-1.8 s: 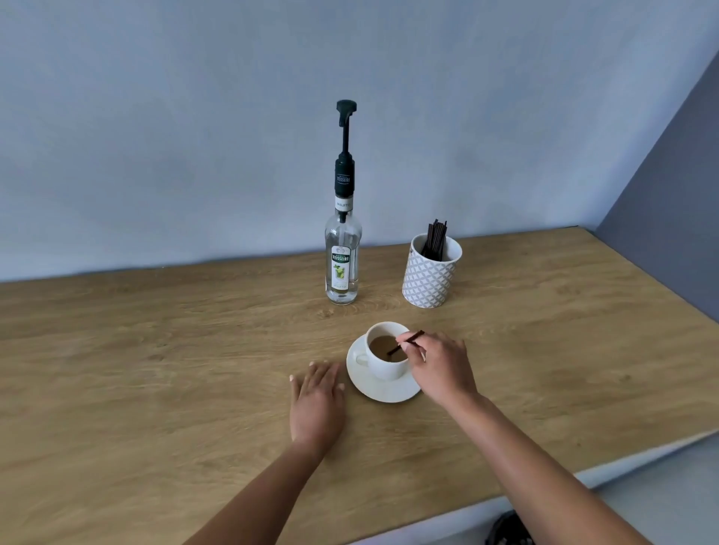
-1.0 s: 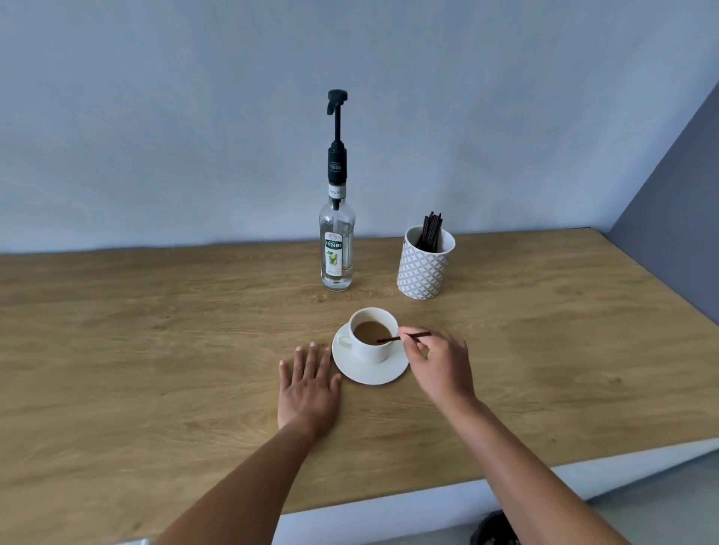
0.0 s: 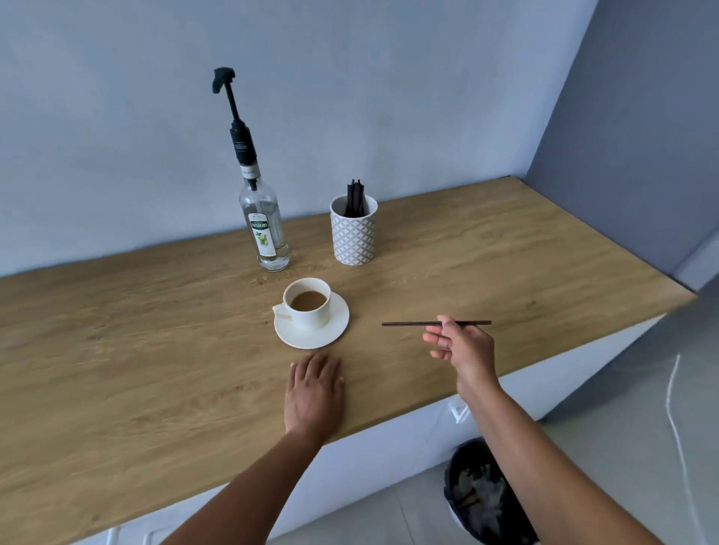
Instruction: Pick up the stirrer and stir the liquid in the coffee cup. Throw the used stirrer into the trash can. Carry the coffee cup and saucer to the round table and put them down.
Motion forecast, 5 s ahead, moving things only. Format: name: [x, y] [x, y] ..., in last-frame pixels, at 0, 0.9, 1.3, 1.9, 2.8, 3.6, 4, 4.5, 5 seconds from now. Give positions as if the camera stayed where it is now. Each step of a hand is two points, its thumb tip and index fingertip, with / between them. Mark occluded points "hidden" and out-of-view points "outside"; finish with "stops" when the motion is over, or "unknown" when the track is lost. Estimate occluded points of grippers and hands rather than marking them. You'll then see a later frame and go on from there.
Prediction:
thin dark stirrer: [437, 324] [598, 453] hidden hidden hidden hidden hidden hidden hidden
white coffee cup: [308, 305] [308, 305] [308, 305] [308, 305] [308, 305] [312, 305] [311, 306] [305, 309] [256, 333]
white saucer: [311, 319] [311, 319] [311, 319] [311, 319] [311, 319] [315, 322] [316, 323] [312, 325] [267, 349]
left hand: [340, 378]/[334, 360] [462, 357]/[451, 332] [463, 356]/[450, 333] [456, 368]/[450, 345] [269, 347]/[271, 333] [284, 325]/[289, 317] [288, 328]/[285, 314] [284, 332]/[278, 319] [235, 366]/[220, 356]
right hand: [444, 323]/[438, 319] [610, 453]/[603, 447] [579, 460]/[571, 448] [566, 409]/[554, 396] [354, 310]/[347, 308] [336, 303]/[346, 297] [334, 306]/[341, 303] [328, 308]/[329, 301] [284, 327]/[280, 319]

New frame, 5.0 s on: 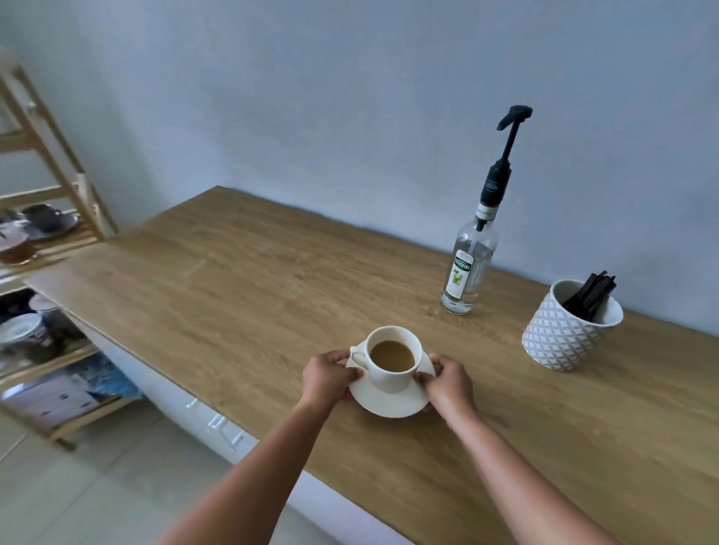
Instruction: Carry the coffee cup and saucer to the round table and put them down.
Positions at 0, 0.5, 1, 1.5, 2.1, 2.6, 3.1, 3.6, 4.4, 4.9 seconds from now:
white coffee cup: [391, 360] [263, 371] outside outside hidden hidden hidden hidden hidden hidden
white saucer: [391, 380] [269, 393] outside outside hidden hidden hidden hidden hidden hidden
left hand: [357, 375]/[353, 355] [230, 398]/[223, 381] outside outside unknown
right hand: [418, 373]/[419, 362] [295, 377]/[290, 365] [35, 468]/[20, 457] outside unknown

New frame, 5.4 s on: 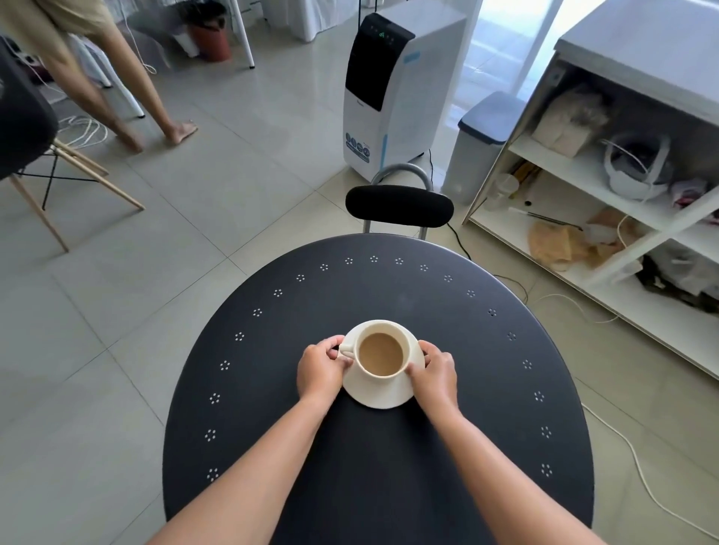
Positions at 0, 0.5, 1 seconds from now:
left hand: [343, 359]/[348, 341] [344, 359]/[349, 339] [315, 373]/[324, 350]
right hand: [409, 361]/[410, 348] [412, 363]/[411, 348] [436, 365]/[442, 336]

